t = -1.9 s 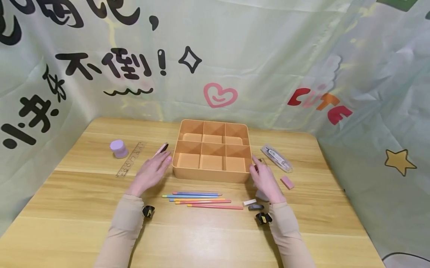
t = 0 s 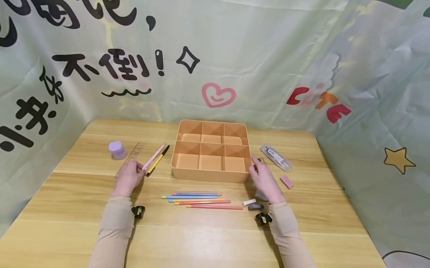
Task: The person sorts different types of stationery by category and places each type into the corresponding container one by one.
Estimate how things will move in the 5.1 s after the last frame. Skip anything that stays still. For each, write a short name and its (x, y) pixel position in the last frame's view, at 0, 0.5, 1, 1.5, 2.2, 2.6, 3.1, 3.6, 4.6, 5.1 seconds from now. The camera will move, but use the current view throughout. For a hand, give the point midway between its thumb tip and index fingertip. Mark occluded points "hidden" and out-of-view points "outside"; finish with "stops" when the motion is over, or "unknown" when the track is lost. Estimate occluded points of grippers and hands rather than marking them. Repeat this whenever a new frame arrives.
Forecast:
pink pen: (153, 158) (150, 150) (143, 139) (146, 135) (167, 151) (172, 158) (172, 160) (178, 162) (183, 163) (183, 162)
left hand: (146, 171) (141, 157) (133, 144) (134, 139) (160, 153) (170, 158) (174, 162) (178, 167) (180, 169) (176, 166)

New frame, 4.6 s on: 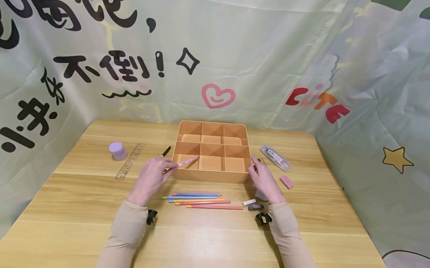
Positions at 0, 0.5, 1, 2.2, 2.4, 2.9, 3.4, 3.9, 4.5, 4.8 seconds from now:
yellow and black pen: (163, 155) (163, 155) (163, 155) (163, 155) (159, 161) (160, 163) (161, 166) (157, 152) (161, 140) (168, 136)
left hand: (180, 170) (176, 167) (176, 167) (159, 172) (160, 174) (155, 178) (152, 176) (150, 165) (154, 152) (156, 147)

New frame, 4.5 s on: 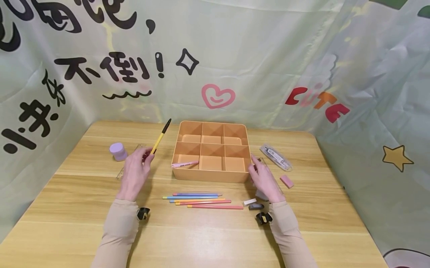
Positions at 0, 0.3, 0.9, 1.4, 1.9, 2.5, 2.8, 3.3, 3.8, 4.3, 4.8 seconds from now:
yellow and black pen: (159, 139) (165, 135) (173, 152) (181, 157) (182, 161) stops
left hand: (155, 152) (157, 147) (167, 154) (175, 159) (176, 162) (176, 161) (176, 161) (176, 161) (175, 159) (145, 151) (129, 147)

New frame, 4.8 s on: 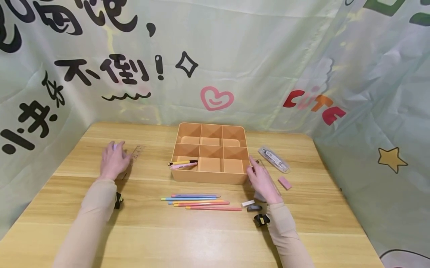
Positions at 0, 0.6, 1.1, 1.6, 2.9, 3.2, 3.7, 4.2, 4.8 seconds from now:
purple pencil sharpener: (116, 147) (117, 146) (155, 134) (182, 130) (189, 137) stops
left hand: (128, 148) (126, 147) (162, 131) (188, 127) (195, 141) (195, 141) (197, 137) (185, 133) (157, 146)

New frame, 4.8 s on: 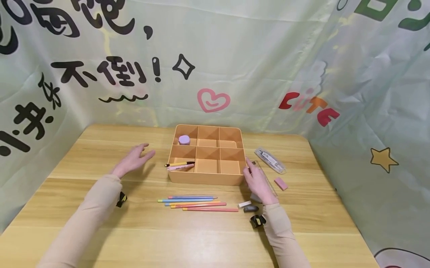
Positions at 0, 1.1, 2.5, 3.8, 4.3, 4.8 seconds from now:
clear stencil ruler: hidden (133, 156) (130, 154) (164, 126) (189, 120) (208, 116)
left hand: (154, 148) (132, 163) (132, 160) (166, 124) (194, 118) (211, 119)

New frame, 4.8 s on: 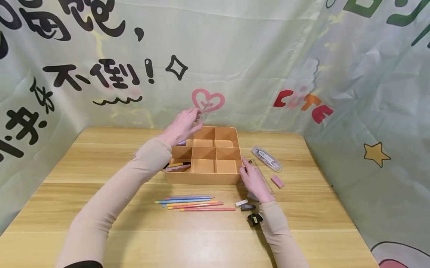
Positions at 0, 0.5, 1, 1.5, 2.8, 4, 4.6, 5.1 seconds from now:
clear stencil ruler: (201, 116) (204, 125) (207, 136) (212, 140) stops
clear straight ruler: (261, 175) (261, 175) (261, 175) (261, 175) (261, 175) (254, 167) (253, 167) (250, 167)
left hand: (206, 119) (211, 127) (211, 138) (200, 132) (176, 159) stops
right hand: (245, 161) (245, 161) (245, 161) (245, 161) (245, 161) (256, 169) stops

